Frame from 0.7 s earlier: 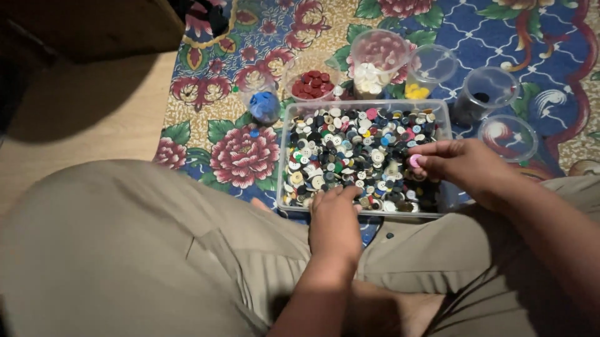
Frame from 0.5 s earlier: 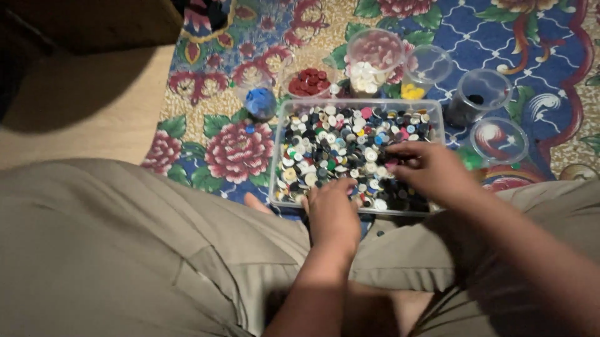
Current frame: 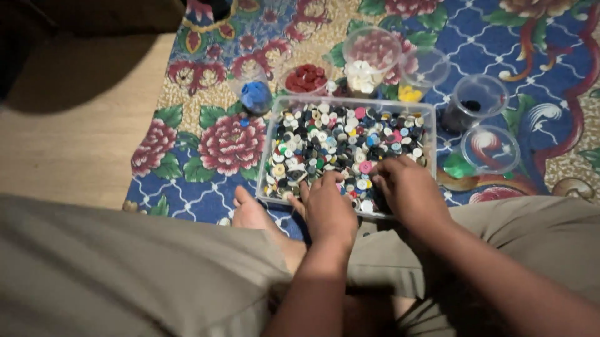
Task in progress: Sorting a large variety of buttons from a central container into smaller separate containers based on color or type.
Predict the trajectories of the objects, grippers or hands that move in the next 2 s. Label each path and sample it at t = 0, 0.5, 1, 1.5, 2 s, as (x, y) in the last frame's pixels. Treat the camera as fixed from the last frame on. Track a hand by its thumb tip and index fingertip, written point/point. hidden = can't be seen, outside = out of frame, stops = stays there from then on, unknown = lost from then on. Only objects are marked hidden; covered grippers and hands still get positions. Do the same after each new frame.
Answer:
left hand: (346, 198)/(342, 180) (342, 188)/(334, 173) (344, 188)/(334, 172) (343, 190)/(330, 163) (336, 166)/(319, 151)
right hand: (379, 182)/(379, 175) (375, 159)/(367, 149) (382, 163)/(371, 147) (363, 168)/(359, 134) (358, 167)/(344, 134)

